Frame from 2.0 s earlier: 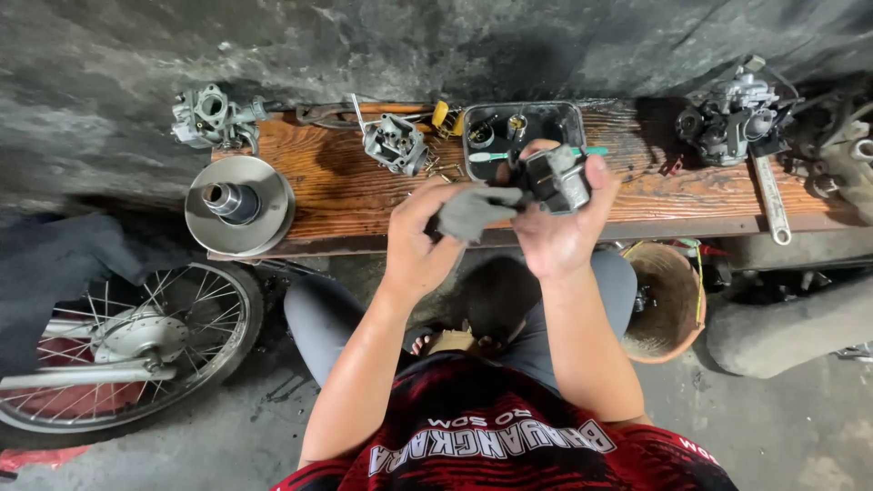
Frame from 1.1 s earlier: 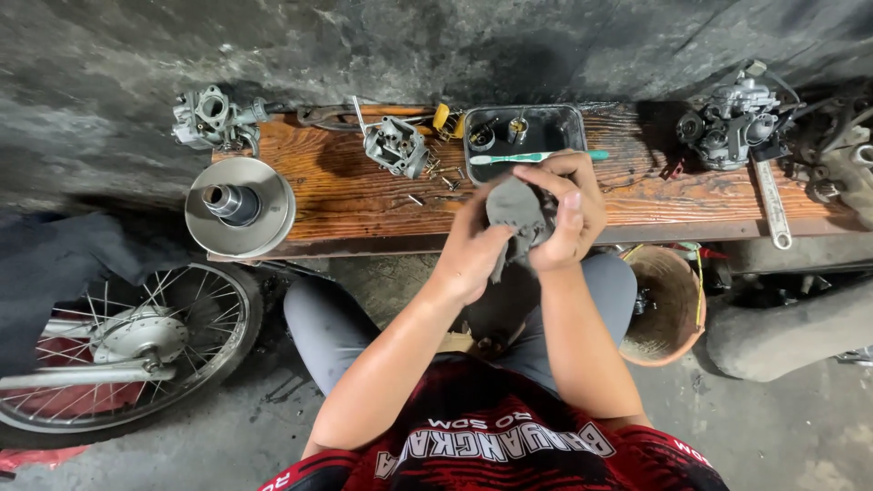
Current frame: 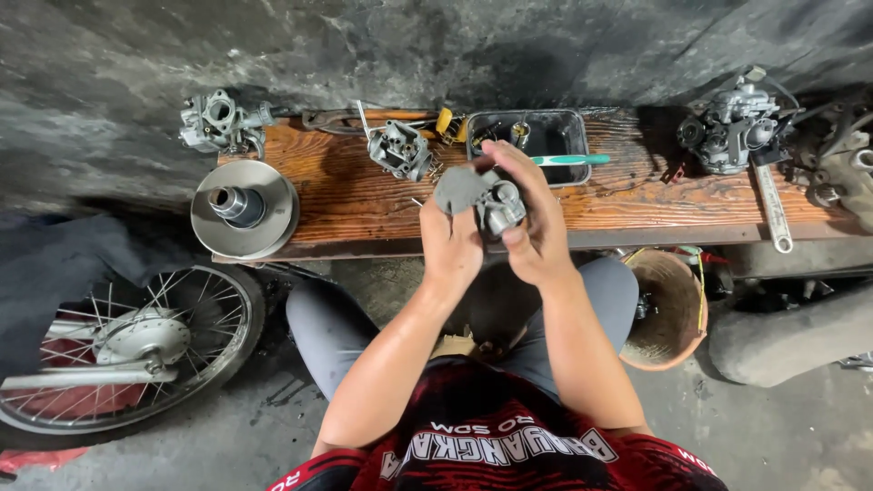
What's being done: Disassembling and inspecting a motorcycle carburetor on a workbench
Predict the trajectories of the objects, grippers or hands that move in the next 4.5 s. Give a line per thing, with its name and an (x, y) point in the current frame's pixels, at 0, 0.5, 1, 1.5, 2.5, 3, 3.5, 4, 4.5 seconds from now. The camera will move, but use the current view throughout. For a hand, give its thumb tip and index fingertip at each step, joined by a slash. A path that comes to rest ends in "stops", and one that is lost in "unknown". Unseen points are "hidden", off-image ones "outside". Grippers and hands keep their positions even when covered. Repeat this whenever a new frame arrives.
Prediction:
gray metal carburetor float bowl: (501, 205) (542, 185) (541, 173) (534, 185) (530, 188) (546, 188) (536, 196) (530, 197) (542, 194)
gray cleaning rag: (460, 191) (461, 176) (508, 233) (491, 206) (494, 217) (495, 230) (482, 213) (479, 217) (493, 217)
left hand: (466, 176)/(497, 180) (462, 179)/(474, 142) (535, 236)/(531, 175) (503, 202)/(499, 187) (511, 204)/(520, 192) (522, 215)/(528, 205) (504, 203)/(505, 196) (506, 201)/(508, 193) (497, 195)/(496, 182)
right hand: (507, 239)/(491, 154) (576, 201)/(550, 157) (561, 182)/(555, 149) (543, 201)/(539, 161) (561, 184)/(529, 166) (583, 185)/(547, 160) (572, 189)/(534, 170) (553, 196)/(524, 172) (514, 223)/(570, 140)

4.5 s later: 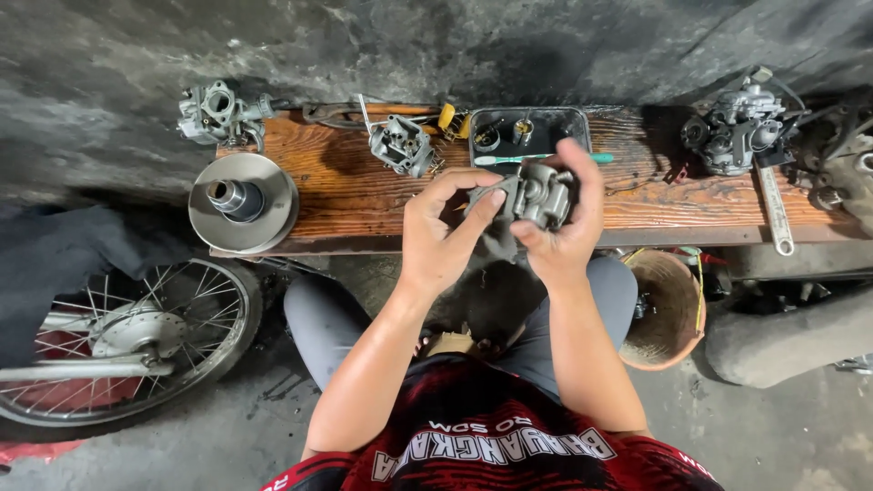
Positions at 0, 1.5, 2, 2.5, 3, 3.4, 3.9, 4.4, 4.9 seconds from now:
gray metal carburetor float bowl: (543, 195) (517, 192) (520, 184) (518, 185) (520, 181) (515, 191) (506, 189) (512, 185) (497, 198)
gray cleaning rag: (494, 218) (476, 222) (472, 226) (472, 221) (460, 218) (485, 180) (485, 189) (492, 208) (483, 245)
left hand: (498, 195)/(497, 182) (508, 204)/(510, 195) (501, 203)/(502, 196) (503, 210)/(490, 200) (466, 188)/(459, 186) (501, 201)/(509, 181) (494, 206)/(495, 197) (485, 196)/(511, 174) (471, 193)/(475, 168)
right hand: (515, 224)/(572, 141) (484, 206)/(519, 147) (492, 198)/(526, 146) (486, 200)/(541, 136) (499, 198)/(534, 152) (495, 200)/(519, 163) (487, 204)/(517, 164) (485, 198)/(517, 159) (473, 220)/(499, 171)

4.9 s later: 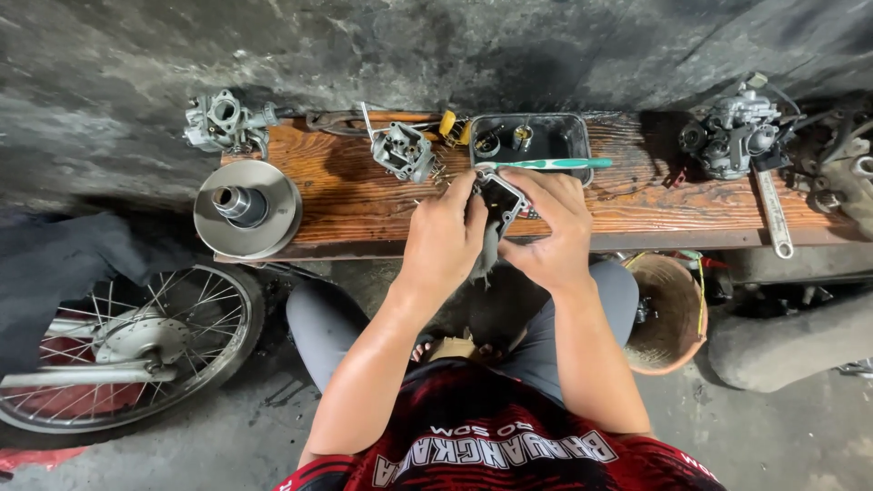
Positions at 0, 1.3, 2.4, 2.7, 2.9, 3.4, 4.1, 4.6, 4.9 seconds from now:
gray metal carburetor float bowl: (499, 202) (505, 188) (465, 187) (456, 190) (451, 192) (432, 197) (418, 201) (410, 194) (418, 185)
gray cleaning rag: (486, 248) (493, 199) (432, 183) (445, 187) (439, 198) (403, 201) (394, 203) (397, 219) (361, 206)
left hand: (474, 197)/(478, 172) (528, 232)/(487, 200) (448, 193)/(430, 203) (465, 208)/(447, 196) (462, 210)/(438, 209) (433, 208)/(413, 201) (426, 240)/(409, 204) (434, 233)/(390, 229) (371, 203)/(364, 206)
right hand: (476, 223)/(501, 175) (496, 204)/(512, 159) (449, 203)/(469, 157) (445, 204)/(453, 163) (434, 214)/(446, 165) (414, 212)/(425, 170) (405, 250)/(432, 176) (401, 231)/(430, 179) (396, 215)/(437, 168)

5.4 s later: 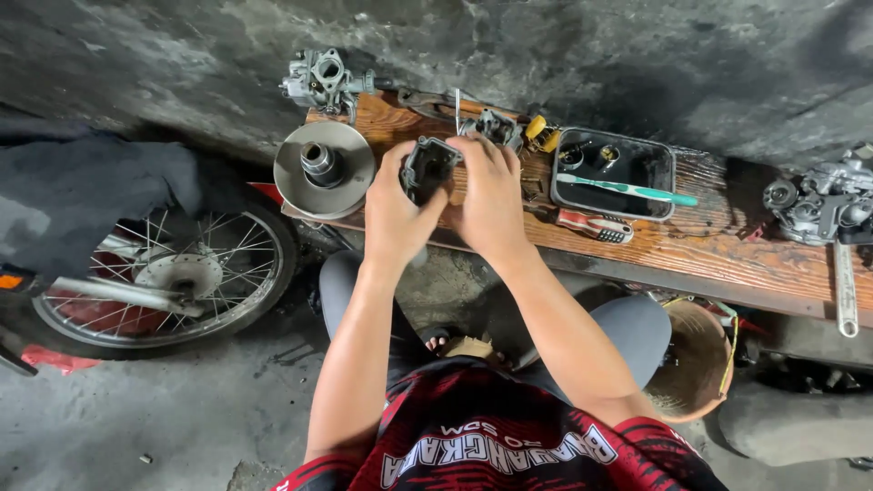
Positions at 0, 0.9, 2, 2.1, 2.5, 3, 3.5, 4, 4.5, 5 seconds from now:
gray metal carburetor float bowl: (430, 168) (420, 161) (416, 157) (413, 154) (412, 147) (429, 152) (429, 128) (549, 125) (573, 149) (583, 154)
gray cleaning rag: (417, 251) hidden hidden hidden hidden hidden (440, 189) (510, 135) (533, 162) (543, 209)
rusty long-handled pliers: (443, 106) (443, 106) hidden hidden (438, 106) (461, 54) (498, 41) (579, 6) (637, 39) (625, 68)
open silver carburetor body: (492, 131) (472, 123) (458, 93) stops
left hand: (446, 186)/(418, 142) (422, 158)/(407, 138) (427, 170)/(404, 135) (427, 168)/(408, 147) (425, 164)/(411, 148) (428, 178)/(412, 153) (445, 153)/(411, 106) (547, 170)/(549, 101) (572, 197)/(577, 120) (592, 178)/(589, 121)
right hand: (443, 189)/(446, 141) (457, 169)/(453, 143) (417, 107)/(421, 98) (419, 102)/(416, 95) (417, 104)/(415, 95) (445, 54)/(431, 10) (486, 36)/outside (577, 10)/outside (643, 22)/outside (619, 64)/(580, 77)

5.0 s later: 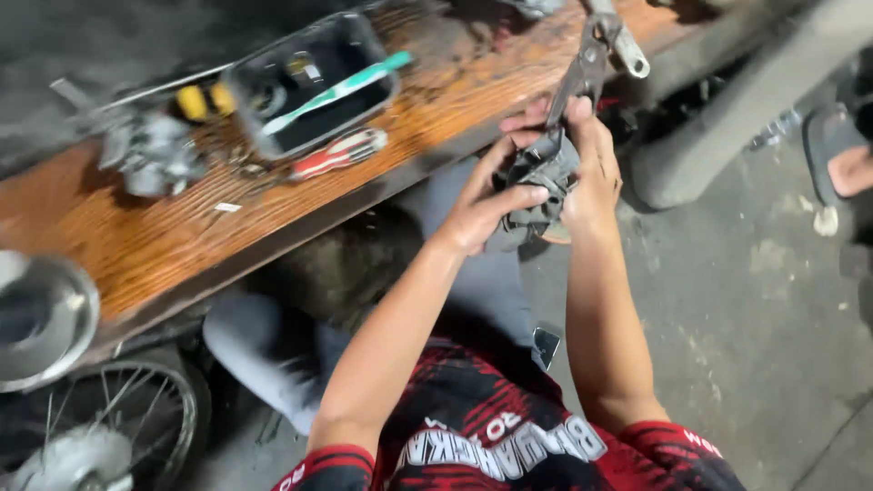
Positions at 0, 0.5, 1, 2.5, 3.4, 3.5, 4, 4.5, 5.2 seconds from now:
gray metal carburetor float bowl: (543, 175) (554, 137) (547, 161) (383, 233) (381, 233) (386, 234) (363, 225) (358, 228) (380, 235)
gray cleaning rag: (509, 232) (526, 197) hidden (459, 229) (402, 266) (408, 263) (444, 220) (372, 235) (418, 232)
rusty long-handled pliers: (578, 85) (602, 106) hidden hidden hidden hidden hidden hidden hidden
left hand: (553, 200)/(547, 141) (556, 140)/(547, 121) (558, 178)/(541, 147) (416, 244)/(357, 204) (378, 245)/(369, 205) (381, 244)/(376, 206) (386, 242)/(338, 200) (378, 240)/(341, 202) (386, 242)/(369, 202)
right hand: (570, 86)/(534, 97) (599, 112)/(564, 115) (585, 126)/(577, 128) (475, 221)/(472, 214) (376, 271)/(381, 245) (379, 267)/(389, 247) (479, 215)/(470, 199) (368, 266)/(366, 226) (406, 234)/(401, 247)

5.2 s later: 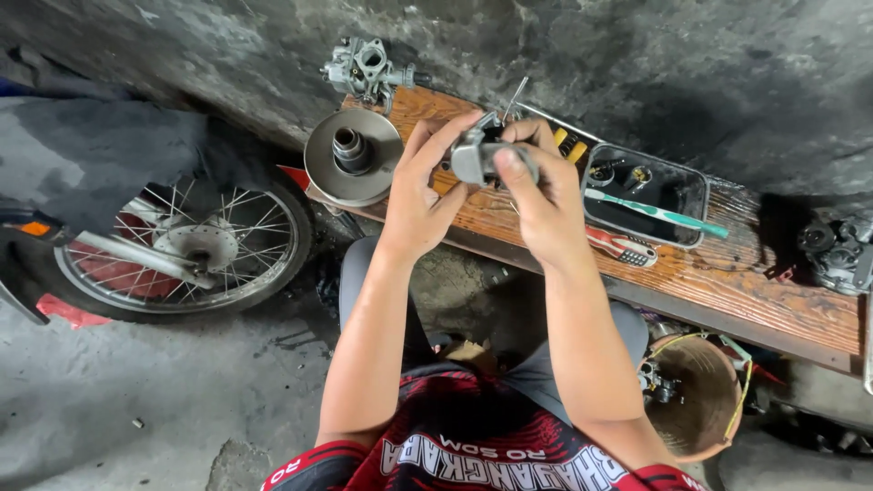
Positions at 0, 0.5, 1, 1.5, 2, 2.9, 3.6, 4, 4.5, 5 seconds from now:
gray metal carburetor float bowl: (476, 153) (471, 143) (462, 161) (500, 156) (496, 145) (513, 139) (528, 170) (529, 172) (533, 168) (559, 167)
gray cleaning rag: (513, 160) (542, 135) (493, 185) (558, 169) (533, 168) (547, 160) (629, 163) (551, 175) (559, 158) (582, 169)
left hand: (477, 166)/(478, 110) (472, 185)/(460, 102) (466, 168)/(479, 126) (521, 177)/(517, 116) (508, 165)/(510, 112) (520, 161)/(515, 104) (495, 173)/(532, 130) (515, 167)/(556, 123) (544, 174)/(546, 130) (574, 186)/(584, 124)
right hand: (503, 157)/(489, 176) (565, 155)/(541, 138) (464, 214)/(515, 208) (589, 171)/(553, 166) (523, 202)/(518, 163) (514, 198)/(531, 149) (673, 178)/(617, 173) (554, 197)/(555, 200) (552, 181)/(558, 184) (609, 172)/(561, 183)

